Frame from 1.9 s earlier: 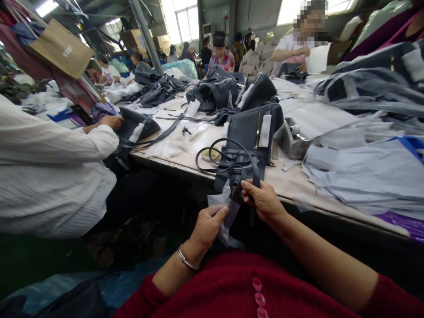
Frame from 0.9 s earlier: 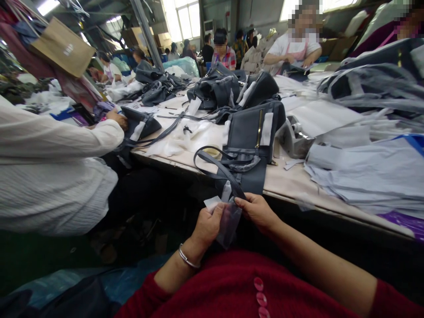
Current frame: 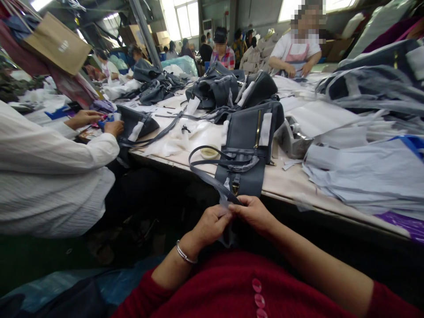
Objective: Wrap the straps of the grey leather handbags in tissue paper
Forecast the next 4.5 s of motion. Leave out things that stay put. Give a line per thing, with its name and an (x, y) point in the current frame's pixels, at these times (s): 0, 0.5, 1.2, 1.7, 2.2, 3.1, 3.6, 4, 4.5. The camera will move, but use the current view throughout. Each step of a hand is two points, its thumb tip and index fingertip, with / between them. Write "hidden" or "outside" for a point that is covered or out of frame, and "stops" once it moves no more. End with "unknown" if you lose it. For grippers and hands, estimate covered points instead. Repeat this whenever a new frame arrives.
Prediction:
translucent tissue paper sleeve: (226, 221) (223, 224) (225, 228) (227, 232) (229, 230) (230, 234) (223, 224) (219, 226) (212, 219)
left hand: (232, 214)/(234, 221) (226, 209)/(228, 212) (229, 212)/(229, 217) (230, 213)/(231, 221) (229, 218)/(234, 223) (232, 221)/(233, 229) (221, 210)/(223, 208) (219, 208)/(221, 209) (212, 205)/(215, 208)
right hand: (228, 207)/(231, 210) (253, 181)/(248, 192) (252, 179)/(249, 181) (230, 205)/(225, 203) (226, 208)/(226, 214) (224, 203)/(222, 207) (229, 194)/(224, 196) (226, 198)/(221, 193) (226, 186)/(221, 185)

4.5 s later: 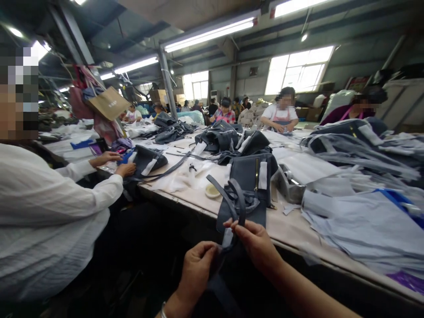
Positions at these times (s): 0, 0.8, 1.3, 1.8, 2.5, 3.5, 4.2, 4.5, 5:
translucent tissue paper sleeve: (219, 265) (234, 277) (239, 277) (243, 274) (236, 255) (241, 246) (240, 238) (239, 224) (237, 221)
left hand: (219, 248)/(221, 251) (235, 264)/(236, 270) (239, 259)/(240, 263) (242, 260)/(243, 267) (237, 238)/(236, 244) (240, 229)/(236, 226) (232, 224)/(233, 225) (234, 203)/(234, 204) (236, 194)/(237, 195)
right hand: (234, 226)/(228, 225) (246, 230)/(240, 233) (250, 222)/(245, 224) (242, 222)/(238, 219) (238, 228)/(240, 229) (252, 229)/(251, 232) (254, 217)/(251, 220) (253, 199)/(249, 201) (252, 193)/(248, 194)

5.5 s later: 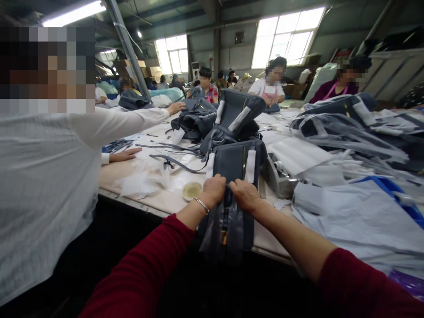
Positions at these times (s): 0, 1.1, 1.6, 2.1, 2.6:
grey leather handbag: (232, 184) (232, 190) (241, 191) (238, 141) (356, 48)
translucent tissue paper sleeve: (222, 228) (225, 226) (237, 218) (236, 161) (348, 77)
left hand: (223, 185)/(223, 186) (223, 211)/(207, 199) (236, 214)/(235, 205) (236, 147)/(231, 148) (351, 55)/(324, 80)

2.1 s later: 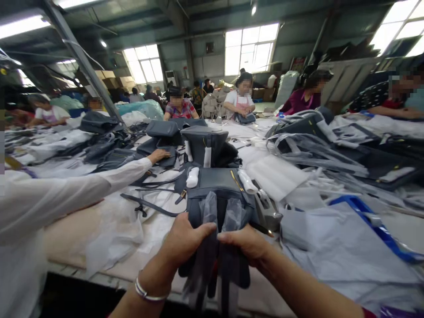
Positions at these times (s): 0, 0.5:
grey leather handbag: (217, 205) (323, 119)
translucent tissue paper sleeve: (217, 238) (322, 157)
left hand: (216, 218)/(211, 212) (321, 136)/(298, 151)
right hand: (220, 240)/(213, 224) (325, 137)/(307, 134)

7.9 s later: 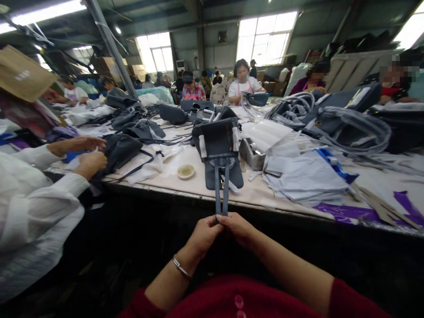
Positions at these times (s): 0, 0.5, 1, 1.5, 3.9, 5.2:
long translucent tissue paper strip: hidden hidden hidden hidden (154, 167) (164, 219)
left hand: (227, 224)/(227, 226) (225, 250)/(228, 256) (222, 244)/(226, 255) (213, 242)/(216, 250) (163, 179)/(163, 180) outside
right hand: (217, 216)/(216, 224) (221, 217)/(215, 216) (223, 218)/(219, 216) (240, 190)/(240, 188) (231, 221)/(230, 220) (232, 219)/(229, 218)

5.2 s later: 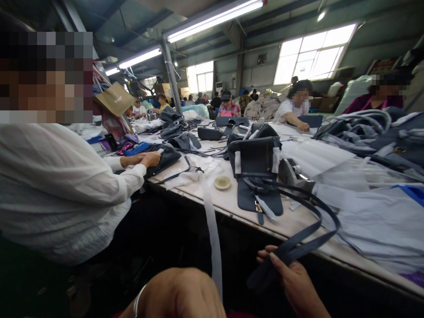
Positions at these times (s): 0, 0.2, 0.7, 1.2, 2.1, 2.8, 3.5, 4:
long translucent tissue paper strip: (213, 231) (202, 231) (189, 230) (172, 238) (245, 259) (243, 245) (260, 247) (268, 247)
right hand: (273, 250)/(267, 247) (275, 251)/(269, 248) (278, 254)/(271, 249) (266, 247)/(260, 245) (285, 231)/(280, 229) (269, 248)/(263, 241) (269, 254)/(264, 256) (275, 258)/(268, 260)

